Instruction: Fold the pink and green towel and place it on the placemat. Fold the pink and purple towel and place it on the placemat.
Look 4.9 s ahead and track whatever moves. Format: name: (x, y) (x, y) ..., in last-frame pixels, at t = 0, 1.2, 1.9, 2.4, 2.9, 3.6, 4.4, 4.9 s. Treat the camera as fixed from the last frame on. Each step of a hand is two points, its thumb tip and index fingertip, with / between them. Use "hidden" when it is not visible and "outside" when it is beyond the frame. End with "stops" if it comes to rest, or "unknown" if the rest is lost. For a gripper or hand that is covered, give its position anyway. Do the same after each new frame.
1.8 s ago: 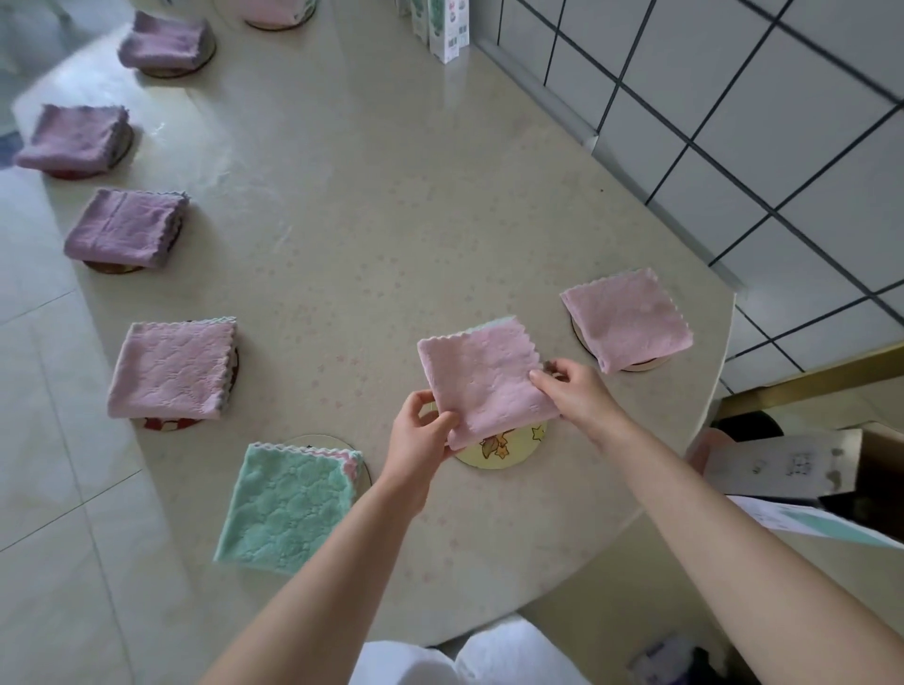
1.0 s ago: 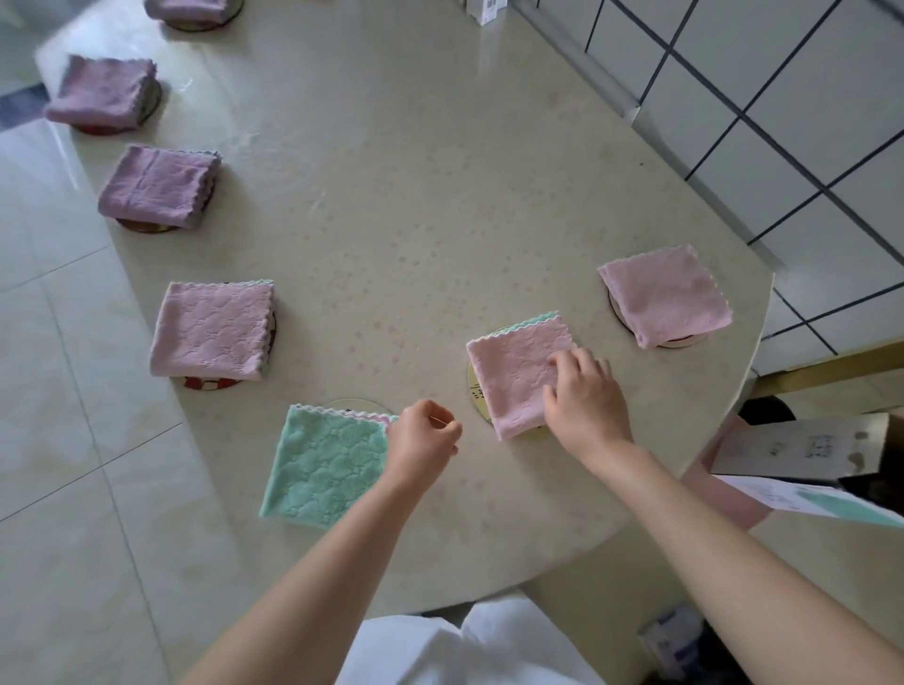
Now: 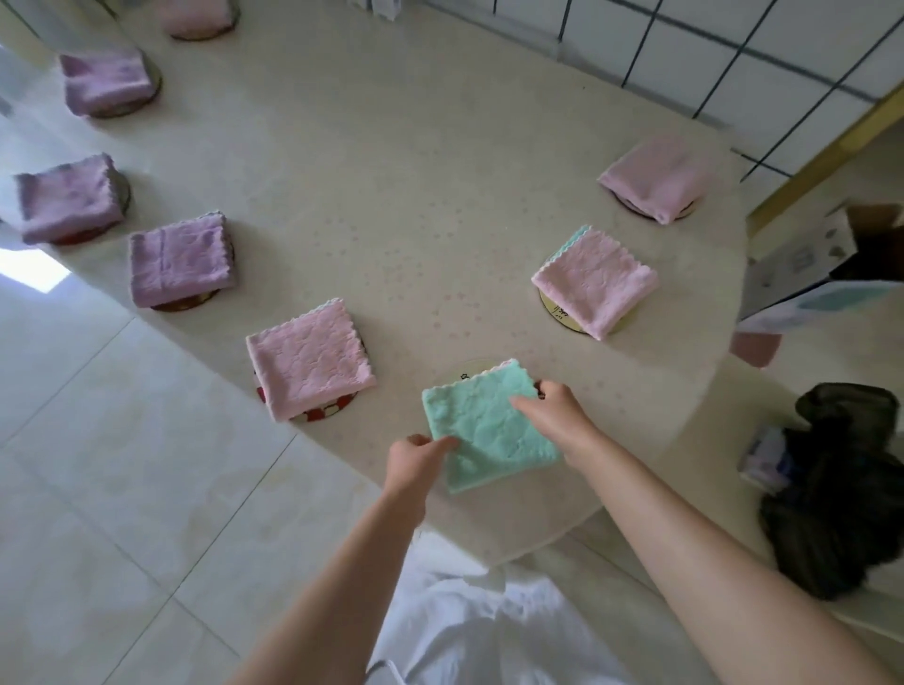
pink quilted towel: (309, 359) (309, 359) (309, 359) (309, 357) (311, 348) (320, 367) (337, 377) (337, 377)
left hand: (454, 441)/(445, 449) (451, 399)/(442, 394) (339, 369)/(342, 363) (264, 383)/(269, 390) (268, 355)/(276, 350) (271, 340)/(268, 338) (126, 283)/(122, 284) (149, 272)/(137, 279)
right hand: (512, 401)/(514, 404) (534, 441)/(541, 437) (439, 393)/(446, 377) (352, 358)/(371, 358) (349, 361)/(349, 365) (337, 403)/(352, 398) (234, 271)/(242, 269) (202, 257)/(198, 259)

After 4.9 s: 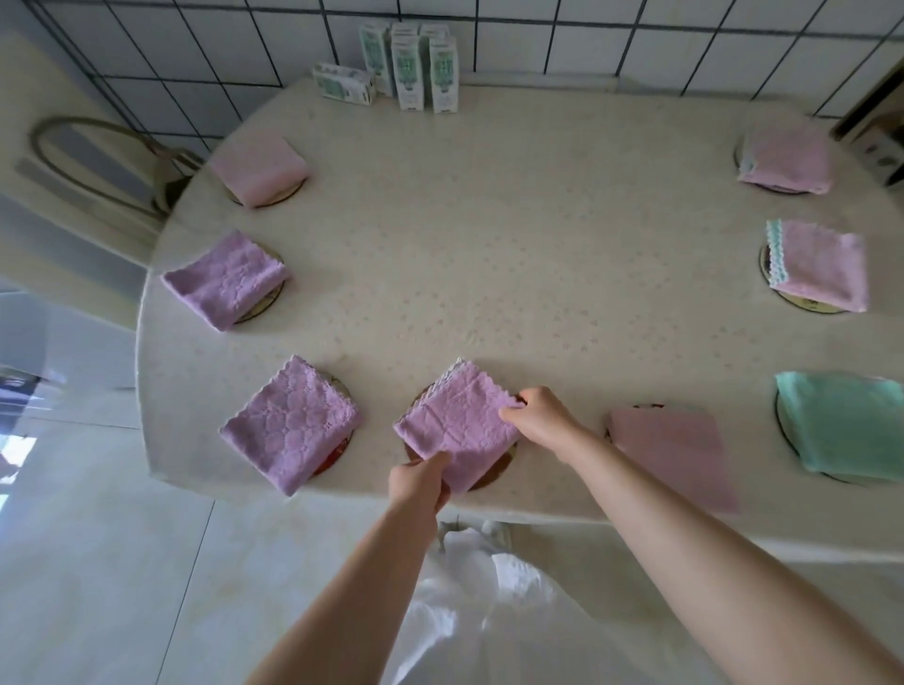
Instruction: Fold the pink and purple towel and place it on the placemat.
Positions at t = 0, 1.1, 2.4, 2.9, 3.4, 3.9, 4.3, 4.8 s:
purple quilted towel: (290, 424) (290, 424) (298, 419) (308, 424) (304, 428) (312, 437) stops
left hand: (452, 455)/(447, 470) (387, 471)/(384, 459) (264, 447)/(268, 451) (249, 411)/(252, 406) (230, 406)/(226, 401) (182, 331)/(186, 329) (195, 307)/(207, 313) (193, 290)/(196, 293)
right hand: (504, 412)/(519, 416) (502, 422)/(505, 404) (336, 400)/(338, 407) (329, 450)/(336, 459) (335, 400)/(345, 397) (279, 305)/(293, 298) (268, 267)/(291, 261) (249, 256)/(258, 262)

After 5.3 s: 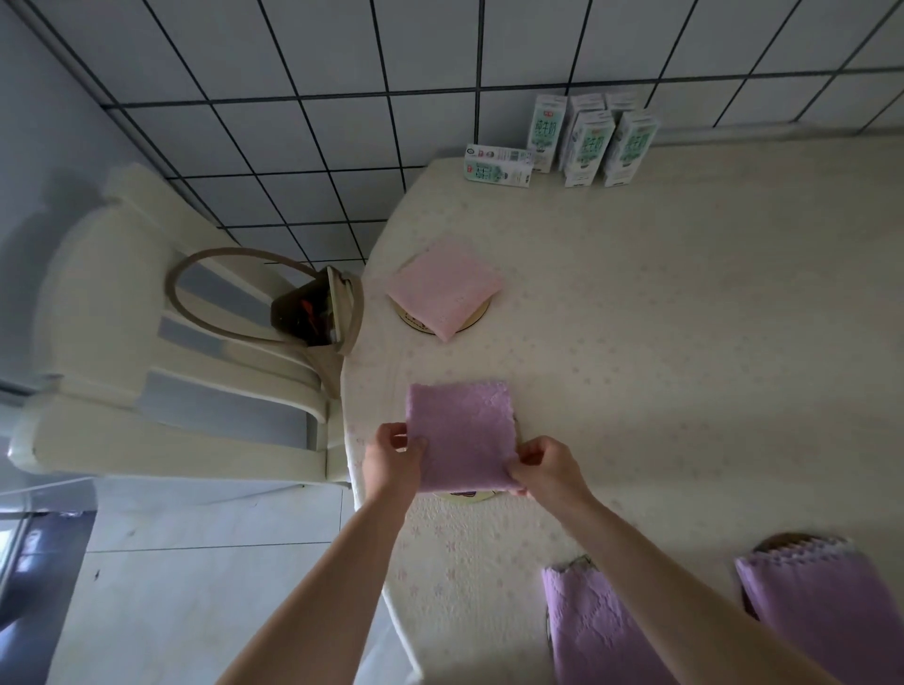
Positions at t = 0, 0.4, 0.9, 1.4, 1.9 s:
left hand: (417, 436)/(408, 426) (418, 442)/(404, 437) (411, 347)/(408, 336) (432, 317)/(430, 319) (412, 274)/(395, 268)
right hand: (507, 465)/(515, 463) (523, 464)/(529, 457) (511, 319)/(510, 313) (483, 264)/(495, 273) (479, 283)/(479, 277)

